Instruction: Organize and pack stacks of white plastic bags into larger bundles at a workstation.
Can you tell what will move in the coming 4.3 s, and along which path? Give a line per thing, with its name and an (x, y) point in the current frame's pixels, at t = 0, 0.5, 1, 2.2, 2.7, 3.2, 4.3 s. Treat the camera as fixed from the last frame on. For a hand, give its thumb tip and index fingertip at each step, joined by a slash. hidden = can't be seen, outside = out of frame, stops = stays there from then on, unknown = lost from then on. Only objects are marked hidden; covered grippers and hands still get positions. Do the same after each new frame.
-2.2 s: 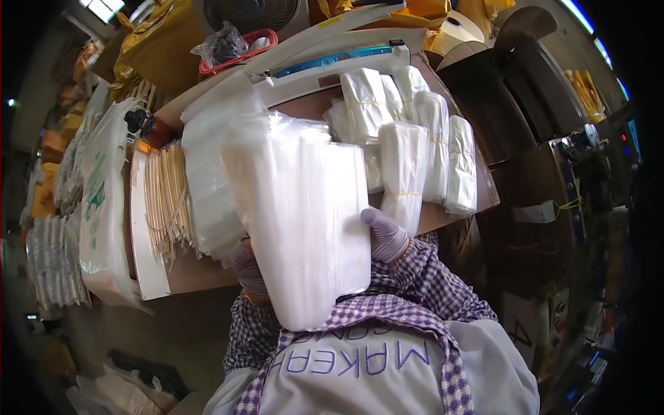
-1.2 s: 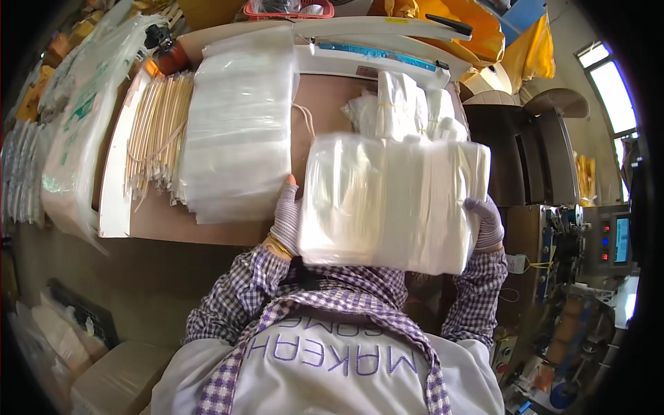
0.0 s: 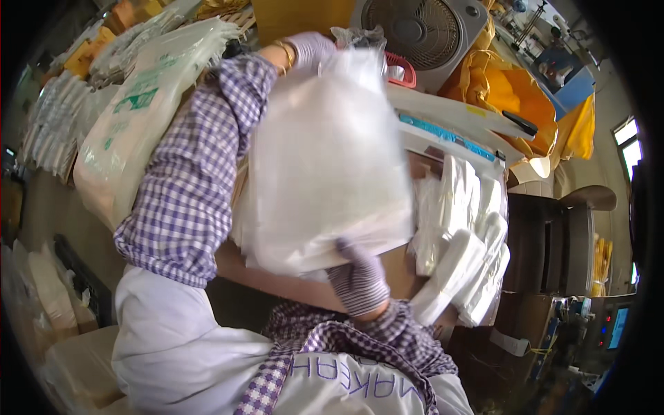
stack of white plastic bags: (327, 166) (321, 167) (314, 181) stops
stack of white plastic bags: (448, 276) (448, 276) (448, 276) (400, 284) (404, 242) (398, 239) (389, 289)
left hand: (329, 62)/(328, 62) (330, 95)/(329, 87) (329, 77)/(326, 61) (399, 265)/(403, 265) (396, 228)/(398, 227) (398, 234)/(399, 231) (364, 263)/(400, 263)
right hand: (347, 244)/(346, 221) (278, 255)/(265, 255) (447, 313)/(458, 306) (420, 315)/(420, 309) (537, 166)/(534, 157) (477, 211)/(475, 189) (400, 306)/(403, 284)

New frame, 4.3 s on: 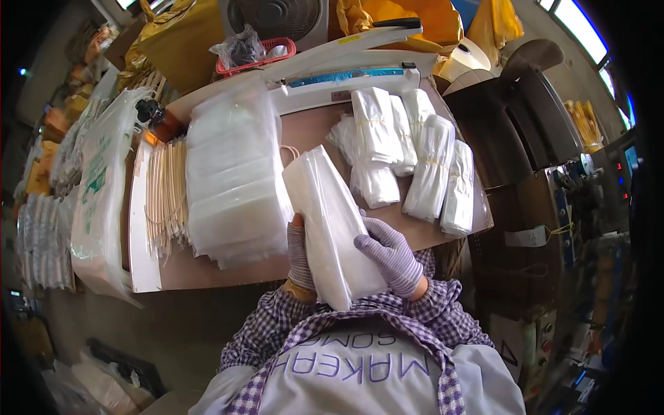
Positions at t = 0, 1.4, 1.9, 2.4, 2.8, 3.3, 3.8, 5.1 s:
stack of white plastic bags: (332, 228) (350, 226) (337, 223) (378, 211) (424, 212) (458, 215) (261, 169) (252, 164)
left hand: (294, 214)/(342, 203) (326, 222)/(326, 218) (270, 216)/(284, 202) (311, 215)/(329, 206) (323, 201)/(350, 197) (368, 224)/(375, 219) (192, 88)/(190, 87) (225, 90)/(224, 87)
right hand: (356, 242)/(354, 221) (380, 200)/(356, 195) (422, 210)/(378, 207) (415, 221)/(407, 201) (500, 192)/(482, 147) (522, 200)/(517, 167) (336, 215)/(336, 222) (284, 118)/(291, 117)

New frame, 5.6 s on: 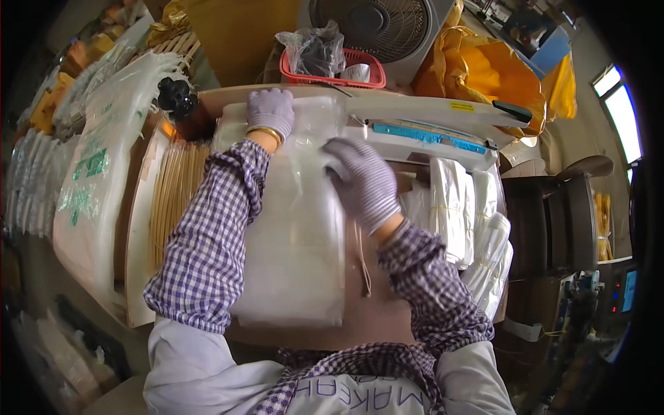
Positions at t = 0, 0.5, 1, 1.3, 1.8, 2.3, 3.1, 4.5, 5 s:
stack of white plastic bags: (294, 213) (279, 213) stops
stack of white plastic bags: (448, 207) (448, 207) (450, 196) (449, 215) (393, 305) (387, 308) (406, 279) (383, 282) (394, 278)
left hand: (286, 103)/(284, 99) (264, 147)/(248, 121) (290, 194)/(275, 160) (349, 247)/(335, 199) (396, 297)/(401, 287) (382, 302)/(391, 287) (401, 275)/(402, 264) (374, 289)/(376, 284) (389, 277)/(391, 265)
right hand: (331, 170)/(329, 150) (307, 200)/(309, 168) (435, 213)/(453, 193) (456, 227)/(449, 209) (414, 315)/(418, 303) (435, 364)/(433, 358) (536, 109)/(535, 100) (538, 95)/(539, 97) (482, 242)/(476, 226)

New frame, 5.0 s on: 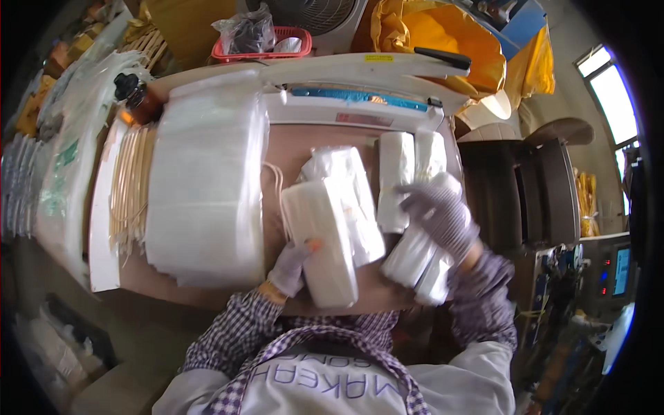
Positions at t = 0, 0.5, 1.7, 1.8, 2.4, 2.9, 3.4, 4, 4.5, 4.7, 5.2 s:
stack of white plastic bags: (320, 242) (334, 249) (297, 272) (287, 269) (372, 276) (389, 263) (394, 265) (218, 168) (245, 184) (241, 190) (213, 176)
left hand: (316, 242)/(324, 232) (332, 288)/(329, 256) (261, 296)/(276, 269) (245, 297)/(267, 261) (295, 259)/(318, 254) (287, 241)/(320, 245) (319, 273)/(315, 256) (195, 58)/(198, 54) (244, 86)/(243, 81) (241, 88)/(239, 82) (151, 134)/(152, 122)
right hand: (416, 201)/(408, 184) (326, 298)/(357, 260) (377, 286)/(334, 264) (361, 291)/(330, 266) (409, 316)/(415, 299) (470, 272)/(463, 267) (475, 276)/(466, 266) (226, 261)/(224, 247) (202, 322)/(191, 312) (208, 196)/(205, 160) (241, 155)/(247, 125)

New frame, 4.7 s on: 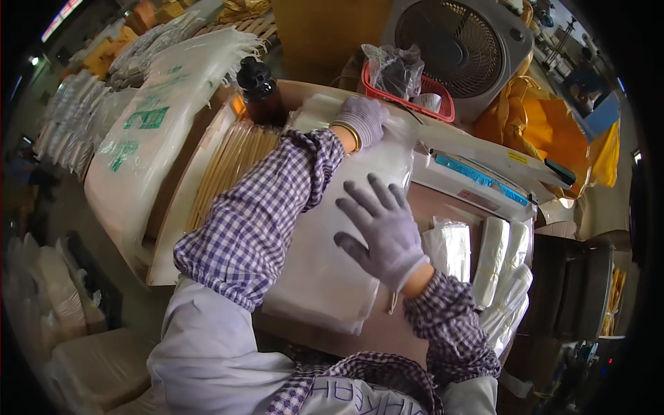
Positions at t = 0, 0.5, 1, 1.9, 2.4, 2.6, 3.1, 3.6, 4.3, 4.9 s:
stack of white plastic bags: (337, 223) (326, 210) stops
stack of white plastic bags: (449, 251) (449, 251) (453, 250) (419, 348) (419, 333) (419, 310) (431, 313) (431, 302) (437, 307) (410, 327)
left hand: (374, 125)/(371, 117) (275, 143)/(277, 128) (383, 335)/(393, 319) (412, 311)/(424, 306) (418, 317)/(421, 313) (418, 300)/(419, 285) (425, 299)/(431, 291) (421, 302)/(425, 296) (438, 300)/(436, 284) (402, 323)/(414, 308)
right hand: (342, 240)/(347, 201) (367, 199)/(378, 170) (447, 263)/(468, 240) (429, 350)/(433, 343) (423, 352)/(426, 345) (440, 374)/(442, 368) (433, 402)/(429, 393) (578, 144)/(576, 140) (443, 327)/(465, 302) (422, 329)/(437, 304)

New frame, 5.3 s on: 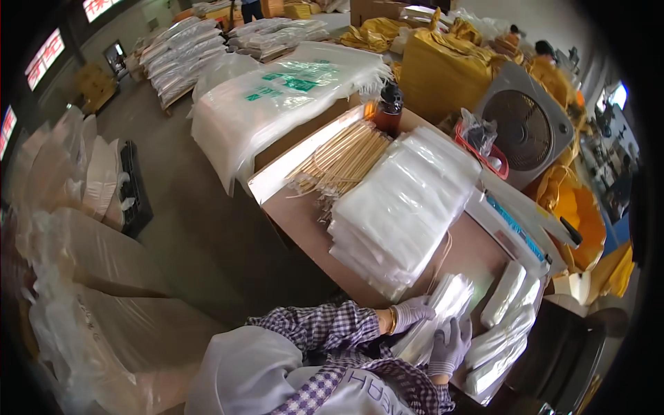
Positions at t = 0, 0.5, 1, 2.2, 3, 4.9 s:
left hand: (434, 315)/(441, 308) (445, 325)/(452, 306) (436, 313)/(440, 304) (428, 303)/(433, 302) (434, 296)/(442, 300) (437, 293)/(441, 297)
right hand: (445, 336)/(458, 319) (434, 331)/(458, 315) (432, 329)/(443, 316) (434, 332)/(449, 320) (455, 339)/(455, 327) (444, 326)/(467, 319)

